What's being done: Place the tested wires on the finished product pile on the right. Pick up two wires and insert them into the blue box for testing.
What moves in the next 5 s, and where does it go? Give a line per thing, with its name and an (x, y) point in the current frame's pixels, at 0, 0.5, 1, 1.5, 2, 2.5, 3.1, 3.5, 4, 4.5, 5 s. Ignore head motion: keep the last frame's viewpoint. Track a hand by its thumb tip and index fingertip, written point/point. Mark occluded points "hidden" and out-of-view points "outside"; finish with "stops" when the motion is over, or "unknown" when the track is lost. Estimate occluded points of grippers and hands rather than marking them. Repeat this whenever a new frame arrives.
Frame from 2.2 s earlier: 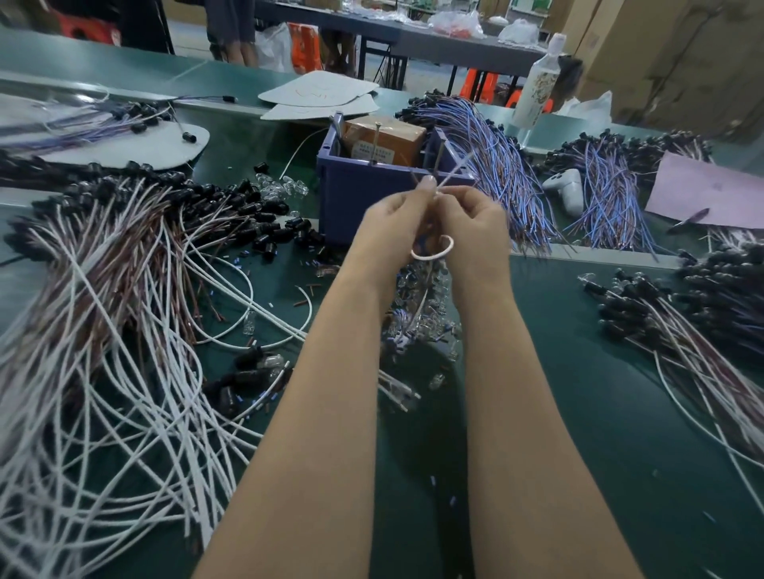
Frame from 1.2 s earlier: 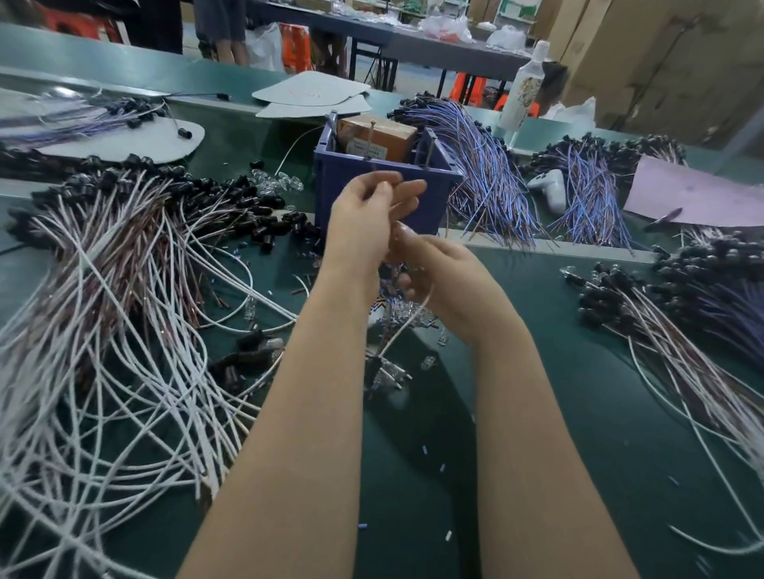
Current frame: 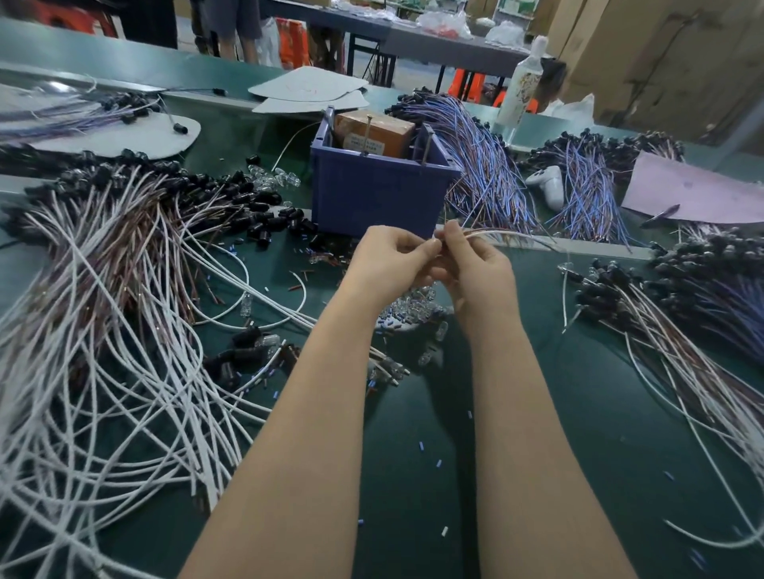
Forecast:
white and brown wire pair with black socket: (507, 234) (507, 233) (521, 222) (354, 214) (301, 275) (305, 280) (312, 274) (311, 275) (311, 273) (327, 259) (323, 284)
small clear bulb: hidden hidden hidden hidden hidden (420, 292) (420, 235) (415, 232) (428, 242) hidden hidden
left hand: (434, 242)/(438, 256) (437, 237)/(429, 259) (392, 279)/(392, 279) (439, 213)/(445, 214) (377, 223)/(384, 233) (377, 233)/(389, 240) (384, 224)/(392, 231) (386, 228)/(398, 231) (391, 228)/(402, 224) (396, 228)/(420, 230) (426, 221)/(424, 220)
right hand: (444, 226)/(434, 239) (437, 231)/(430, 236) (463, 228)/(457, 232) (450, 215)/(444, 201) (430, 324)/(430, 327) (426, 289)/(412, 294) (426, 236)/(425, 229) (422, 234)/(414, 224) (438, 239)/(424, 228) (409, 231)/(412, 222) (455, 224)/(451, 230)

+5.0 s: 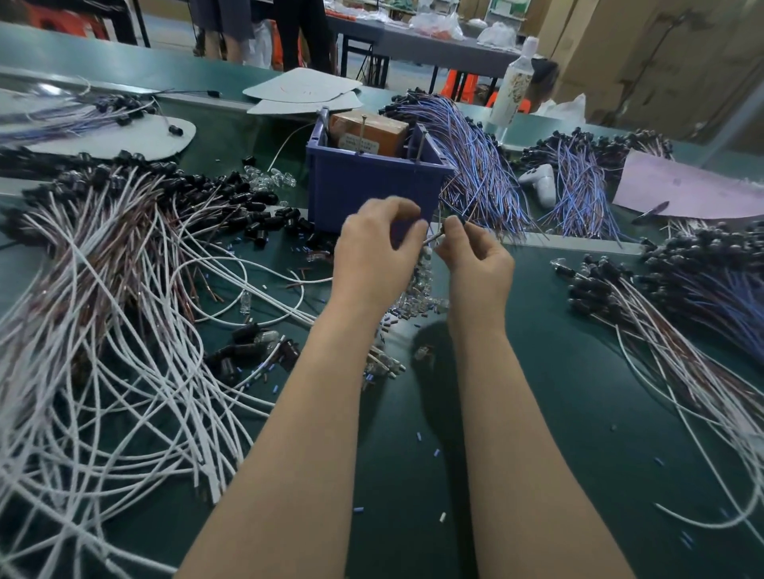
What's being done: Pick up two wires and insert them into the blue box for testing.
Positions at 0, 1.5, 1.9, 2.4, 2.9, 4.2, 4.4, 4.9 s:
white and brown wire pair with black socket: (320, 281) (322, 296) (324, 299) (326, 297) (328, 299) (330, 307) stops
left hand: (420, 218)/(418, 216) (409, 244)/(420, 251) (409, 250)/(418, 257) (412, 247)/(419, 250) (406, 243)/(411, 248) (393, 256)/(402, 258) (392, 257)/(402, 260) (397, 255)/(396, 263)
right hand: (448, 220)/(445, 226) (415, 234)/(409, 242) (420, 230)/(415, 236) (423, 232)/(418, 237) (412, 237)/(406, 242) (405, 248)/(409, 250) (405, 249)/(407, 249) (415, 248)/(416, 247)

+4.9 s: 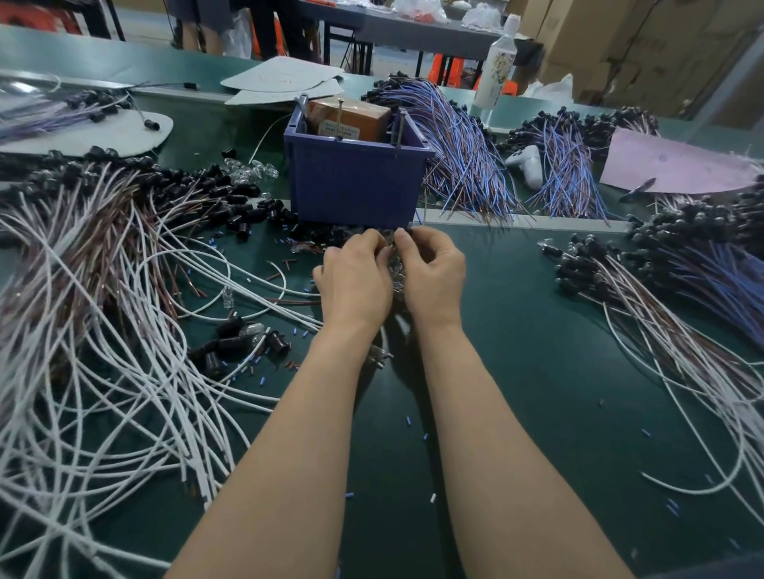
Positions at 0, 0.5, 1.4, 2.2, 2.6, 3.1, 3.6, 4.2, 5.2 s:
white and brown wire pair with black socket: (310, 295) (314, 295) (304, 293) (306, 282) (305, 269) (305, 265) (306, 268) (305, 279) (315, 279)
left hand: (382, 242)/(382, 250) (380, 246)/(387, 237) (384, 251)/(384, 249) (375, 246)/(381, 242) (367, 241)/(377, 241) (370, 243)/(372, 243) (374, 242)/(374, 247) (390, 236)/(391, 245) (394, 243)/(398, 232)
right hand: (399, 234)/(400, 233) (386, 237)/(388, 229) (397, 231)/(397, 231) (386, 230)/(390, 225) (381, 234)/(384, 224) (384, 230)/(389, 223) (388, 230)/(391, 225) (394, 233)/(386, 240) (397, 228)/(395, 228)

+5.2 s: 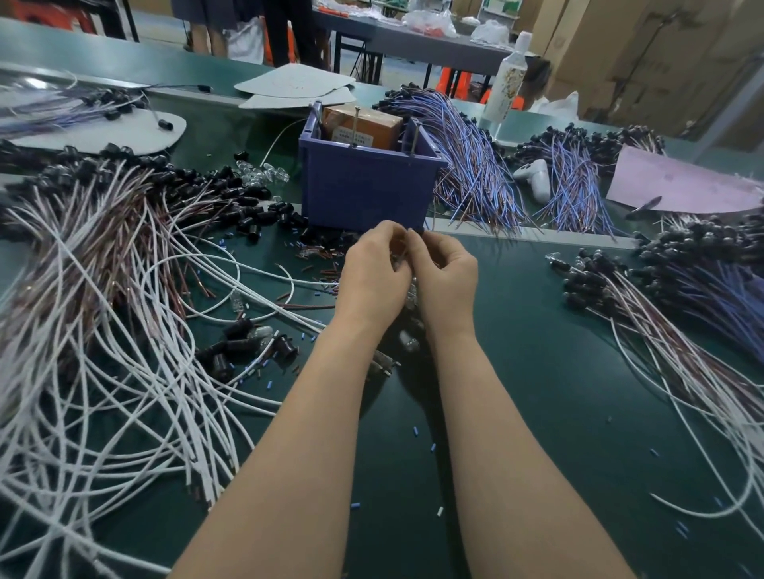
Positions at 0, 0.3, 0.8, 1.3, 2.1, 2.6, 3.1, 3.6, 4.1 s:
white and brown wire pair with black socket: (325, 284) (325, 262) (323, 257) (321, 259) (324, 275) (322, 282) (320, 286) (324, 281) (352, 252)
small clear bulb: hidden hidden hidden (431, 205) (435, 234) (428, 248) hidden hidden hidden
left hand: (405, 251)/(409, 240) (406, 242)/(406, 232) (398, 238)/(396, 223) (398, 235)/(406, 219) (418, 240)/(421, 225) (415, 253)/(415, 245) (410, 260)/(411, 255) (410, 252)/(412, 247) (420, 229)/(435, 262)
right hand: (408, 236)/(406, 235) (441, 237)/(418, 237) (430, 254)/(422, 238) (429, 212)/(431, 197) (437, 221)/(432, 220) (429, 239)/(427, 241) (419, 248)/(415, 249) (423, 241)/(420, 248) (458, 237)/(452, 243)

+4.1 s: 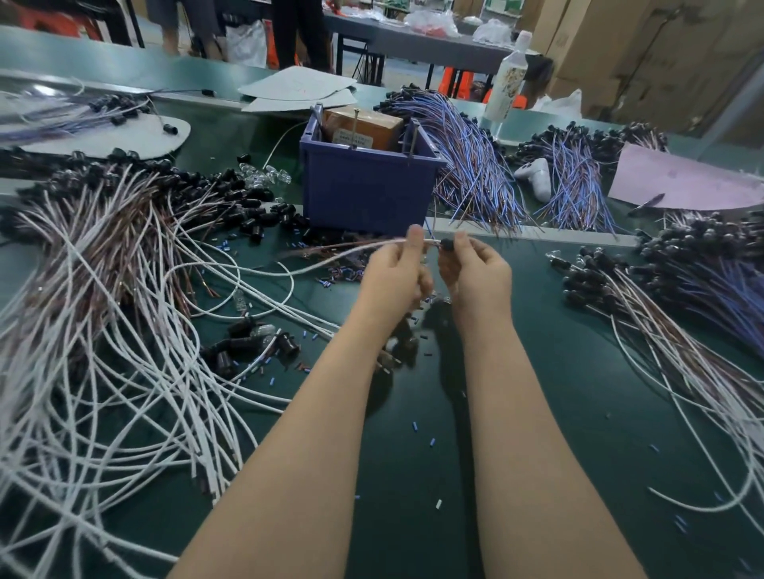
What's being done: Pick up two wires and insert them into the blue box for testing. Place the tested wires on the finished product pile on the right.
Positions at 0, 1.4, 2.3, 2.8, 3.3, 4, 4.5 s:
white and brown wire pair with black socket: (352, 251) (365, 267) (391, 245) (392, 242) (391, 242) (497, 210) (688, 270)
small clear bulb: hidden (510, 319) (493, 321) (484, 322) (483, 322) hidden hidden
left hand: (419, 228)/(434, 260) (266, 159)/(285, 146) (332, 178)/(345, 172) (336, 181)/(346, 176) (338, 181)/(350, 176) (400, 97)/(417, 112) (658, 245)/(680, 285)
right hand: (457, 235)/(451, 241) (407, 258)/(403, 263) (428, 211)/(423, 188) (427, 213)/(423, 190) (425, 214)/(420, 198) (477, 221)/(472, 258) outside/(728, 253)

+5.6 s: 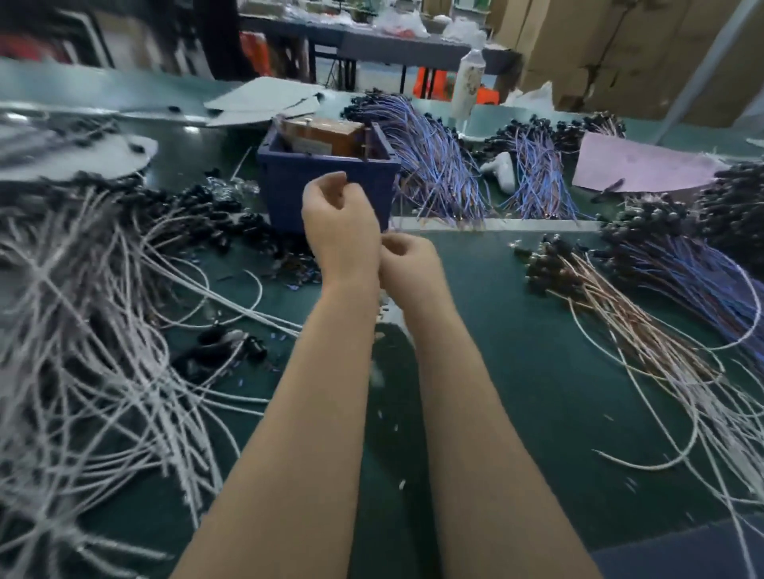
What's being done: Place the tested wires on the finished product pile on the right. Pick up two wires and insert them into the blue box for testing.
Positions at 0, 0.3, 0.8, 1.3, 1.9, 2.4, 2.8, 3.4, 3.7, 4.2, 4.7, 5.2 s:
white and brown wire pair with black socket: hidden hidden hidden (175, 231) (182, 196) (341, 327) (449, 207) (434, 248) (433, 242) (426, 228) (421, 231) (405, 222)
left hand: (348, 189)/(348, 174) (158, 202)/(154, 188) (38, 225)/(29, 218) (108, 228)/(113, 215) (111, 203)/(107, 206) (285, 147)/(288, 160) (399, 215)/(411, 241) (379, 245)/(383, 248) (378, 244)/(381, 249) (383, 235)/(393, 247) (372, 230)/(386, 244) (338, 225)/(354, 233)
right hand: (363, 247)/(356, 255) (184, 267)/(186, 279) (150, 250)/(150, 260) (172, 240)/(157, 224) (181, 206)/(176, 183) (279, 215)/(261, 216) (507, 186)/(486, 188) (399, 240)/(399, 246) (401, 233)/(393, 242) (448, 227)/(443, 233) (452, 220)/(417, 234) (443, 229)/(421, 230)

